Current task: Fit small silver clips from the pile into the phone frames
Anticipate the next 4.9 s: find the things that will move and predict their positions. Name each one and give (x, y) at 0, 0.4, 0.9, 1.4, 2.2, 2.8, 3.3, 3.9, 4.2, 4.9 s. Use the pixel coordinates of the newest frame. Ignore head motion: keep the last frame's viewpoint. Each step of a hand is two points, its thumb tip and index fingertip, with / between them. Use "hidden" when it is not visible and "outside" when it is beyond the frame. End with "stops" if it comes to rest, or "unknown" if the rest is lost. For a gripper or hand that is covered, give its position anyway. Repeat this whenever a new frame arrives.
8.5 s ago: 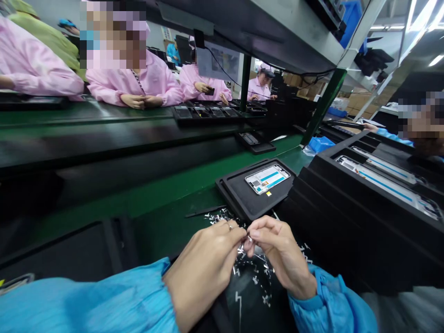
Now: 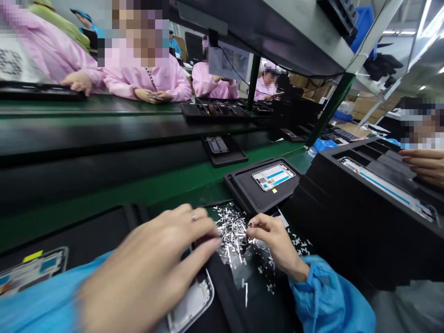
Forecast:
small silver clip: (250, 226) (253, 223) (247, 227) (258, 232) (237, 250) (199, 281) (149, 254) hidden hidden hidden
left hand: (220, 235)/(216, 236) (249, 219)/(251, 232) (243, 225)/(248, 237) (248, 237)/(257, 242) (257, 260)/(237, 279) (196, 285)/(196, 321) (133, 266)/(149, 281) (155, 246)/(156, 273) (156, 255)/(153, 275) (153, 256)/(154, 273)
right hand: (244, 225)/(248, 233) (251, 229)/(252, 232) (251, 229)/(245, 234) (259, 236)/(258, 250) (279, 239)/(285, 251) (202, 268)/(196, 297) (168, 257)/(148, 255) (188, 272)/(182, 287) (193, 271)/(186, 282) (186, 271)/(182, 288)

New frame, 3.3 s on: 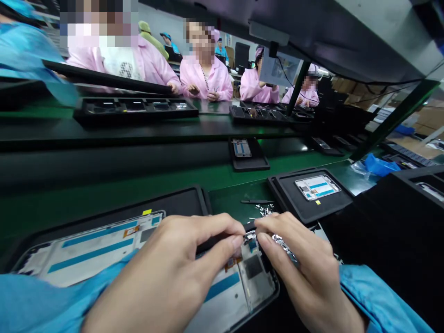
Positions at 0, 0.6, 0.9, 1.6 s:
left hand: (241, 241)/(246, 256) (237, 228)/(234, 251) (235, 235)/(231, 251) (233, 235)/(232, 250)
right hand: (267, 241)/(254, 236) (261, 258)/(252, 270) (262, 259)/(252, 266) (264, 257)/(250, 270)

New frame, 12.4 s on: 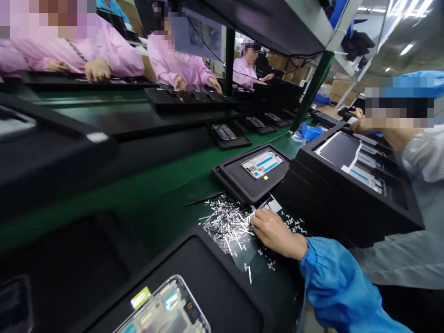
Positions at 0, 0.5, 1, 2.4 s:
small silver clip: hidden hidden (256, 216) (266, 221)
right hand: (250, 230)/(253, 227) (248, 236)/(251, 234) (256, 213)/(260, 222) (271, 223)/(271, 230)

